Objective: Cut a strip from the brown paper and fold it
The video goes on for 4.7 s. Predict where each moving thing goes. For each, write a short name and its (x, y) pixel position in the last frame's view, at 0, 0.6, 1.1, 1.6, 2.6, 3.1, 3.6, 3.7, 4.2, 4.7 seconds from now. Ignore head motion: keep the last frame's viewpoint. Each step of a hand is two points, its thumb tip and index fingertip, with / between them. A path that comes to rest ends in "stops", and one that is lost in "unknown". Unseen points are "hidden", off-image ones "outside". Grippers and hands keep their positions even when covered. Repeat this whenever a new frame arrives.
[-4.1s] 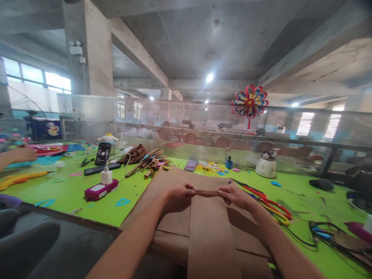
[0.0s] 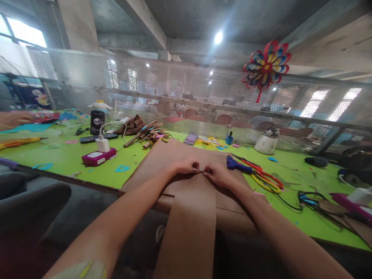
brown paper strip: (191, 225) (185, 226) (184, 224) (193, 223) (197, 216) (209, 216) (212, 214) (208, 213) stops
left hand: (198, 173)/(196, 174) (187, 170)/(192, 173) (185, 172)/(188, 172) unknown
right hand: (205, 174)/(204, 175) (206, 176)/(206, 177) (205, 177)/(206, 179) (205, 175)/(203, 175) (206, 164)/(206, 168) (207, 163)/(206, 166) (210, 162)/(208, 163) (209, 162)/(208, 163) (211, 161)/(210, 163) (209, 163)/(210, 169)

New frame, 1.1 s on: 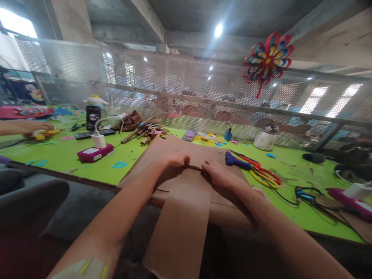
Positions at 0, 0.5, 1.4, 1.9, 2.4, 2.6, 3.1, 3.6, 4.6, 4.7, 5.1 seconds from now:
brown paper strip: (183, 219) (191, 218) (195, 211) (207, 211) (210, 209) (206, 209) (208, 209) (205, 210) (204, 212) stops
right hand: (203, 173)/(204, 174) (203, 171)/(202, 171) (204, 160)/(204, 164) (205, 159)/(204, 162) (208, 158)/(207, 159) (208, 158)/(207, 159) (209, 157)/(208, 159) (208, 159)/(209, 165) (207, 161)/(213, 168) (208, 160)/(215, 167) (212, 158)/(215, 164)

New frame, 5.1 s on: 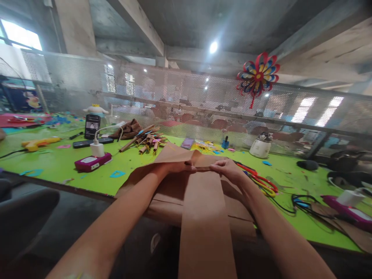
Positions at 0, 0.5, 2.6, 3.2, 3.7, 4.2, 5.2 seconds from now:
brown paper strip: (205, 225) (202, 224) (204, 225) (210, 242) (203, 242) (202, 235) (208, 235)
left hand: (196, 170)/(190, 173) (195, 169)/(188, 171) (198, 178)/(198, 177) (198, 180)/(198, 179) (200, 178)/(199, 182) (196, 178)/(192, 181) (193, 179)/(193, 179)
right hand: (210, 167)/(213, 173) (210, 167)/(217, 173) (204, 178)/(202, 181) (207, 181)/(206, 182) (205, 179)/(205, 184) (206, 182)/(206, 183) (213, 184)/(214, 184)

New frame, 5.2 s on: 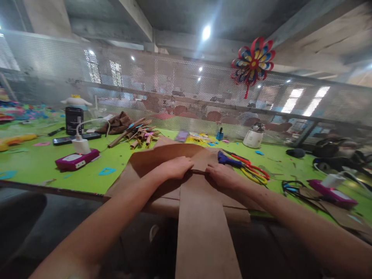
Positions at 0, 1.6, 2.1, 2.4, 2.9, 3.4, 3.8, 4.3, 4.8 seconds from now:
brown paper strip: (204, 226) (191, 213) (190, 214) (192, 213) (194, 212) (198, 213) (196, 214) (202, 215) (206, 215)
left hand: (188, 173)/(188, 172) (191, 159)/(190, 165) unknown
right hand: (208, 177)/(209, 176) (207, 153)/(203, 156) (200, 161)/(202, 166) (216, 151)/(217, 157) (197, 157)/(201, 165) (196, 160)/(204, 168) (198, 161)/(205, 167) (197, 164)/(197, 166) (199, 162)/(205, 168)

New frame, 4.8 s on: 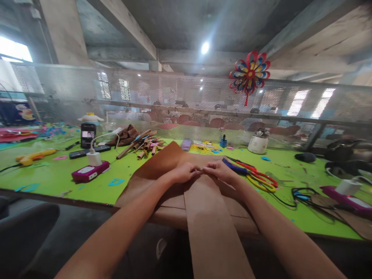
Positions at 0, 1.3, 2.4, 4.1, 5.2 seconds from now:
brown paper strip: (213, 225) (216, 223) (207, 221) (192, 227) (199, 234)
left hand: (201, 173)/(201, 176) (200, 169)/(191, 176) (197, 166)/(192, 171) (197, 178)/(194, 180) (192, 179)/(194, 180)
right hand: (203, 170)/(209, 176) (210, 167)/(215, 172) unknown

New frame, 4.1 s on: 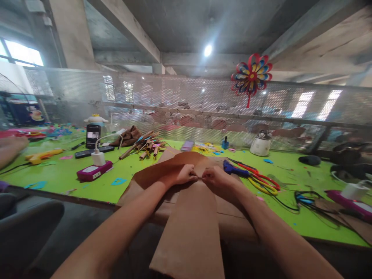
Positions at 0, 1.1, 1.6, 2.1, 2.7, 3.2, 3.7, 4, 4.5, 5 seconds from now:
brown paper strip: (192, 228) (200, 235) (201, 235) (202, 234) (203, 236) (203, 238) (197, 236) (198, 233) (194, 230) (194, 231)
left hand: (198, 179)/(195, 181) (193, 180)/(195, 180) (194, 183)/(194, 184) (189, 180)/(192, 182) (187, 183)/(193, 177) (190, 180)/(192, 181) (191, 178)/(191, 180) (196, 181)/(196, 180) (196, 178)/(196, 179) (197, 177)/(193, 179)

